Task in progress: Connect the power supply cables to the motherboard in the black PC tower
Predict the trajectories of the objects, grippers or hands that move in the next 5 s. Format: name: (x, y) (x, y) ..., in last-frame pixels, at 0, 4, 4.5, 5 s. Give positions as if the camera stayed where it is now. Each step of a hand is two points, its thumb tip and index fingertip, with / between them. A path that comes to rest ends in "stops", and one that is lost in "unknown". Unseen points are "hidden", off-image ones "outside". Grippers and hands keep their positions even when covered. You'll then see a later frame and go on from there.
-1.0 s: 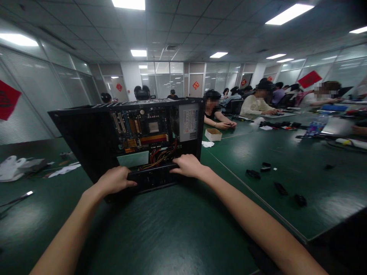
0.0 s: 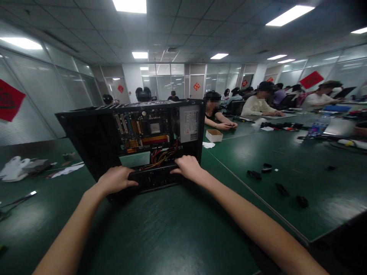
black PC tower: (139, 147) (133, 162) (136, 158) (139, 155)
right hand: (170, 172)/(179, 165) (105, 200)/(85, 206) unknown

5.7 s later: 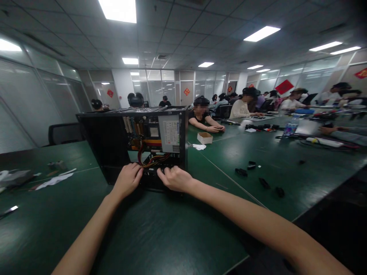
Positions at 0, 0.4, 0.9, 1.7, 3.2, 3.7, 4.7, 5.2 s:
multicolored power supply cable bundle: (151, 160) (151, 160) (151, 160) (151, 160) (160, 156) (158, 157) stops
left hand: (143, 170)/(143, 172) (150, 173)/(149, 170) (156, 176)/(155, 170) (155, 175)/(155, 169) (157, 161)/(154, 156) (152, 157)/(149, 155) (153, 155)/(148, 157) (151, 152)/(146, 155)
right hand: (164, 177)/(160, 169) (170, 172)/(167, 166) (175, 168)/(175, 162) stops

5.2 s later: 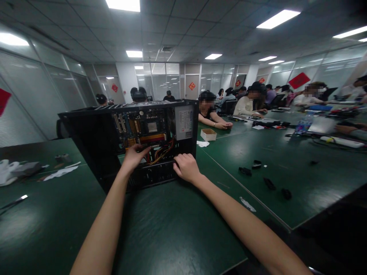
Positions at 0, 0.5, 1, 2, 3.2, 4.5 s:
multicolored power supply cable bundle: (156, 154) (153, 152) (163, 156) (173, 157) (175, 160) (172, 157)
left hand: (151, 148)/(146, 151) (145, 134)/(139, 138) (169, 143)/(159, 145) (176, 164)/(179, 146) (172, 161)/(177, 143) (170, 163)/(176, 147)
right hand: (174, 164)/(175, 161) (174, 164)/(175, 162) (168, 168)/(164, 159) (175, 152)/(174, 158) (176, 151)/(174, 160) (169, 158)/(169, 159)

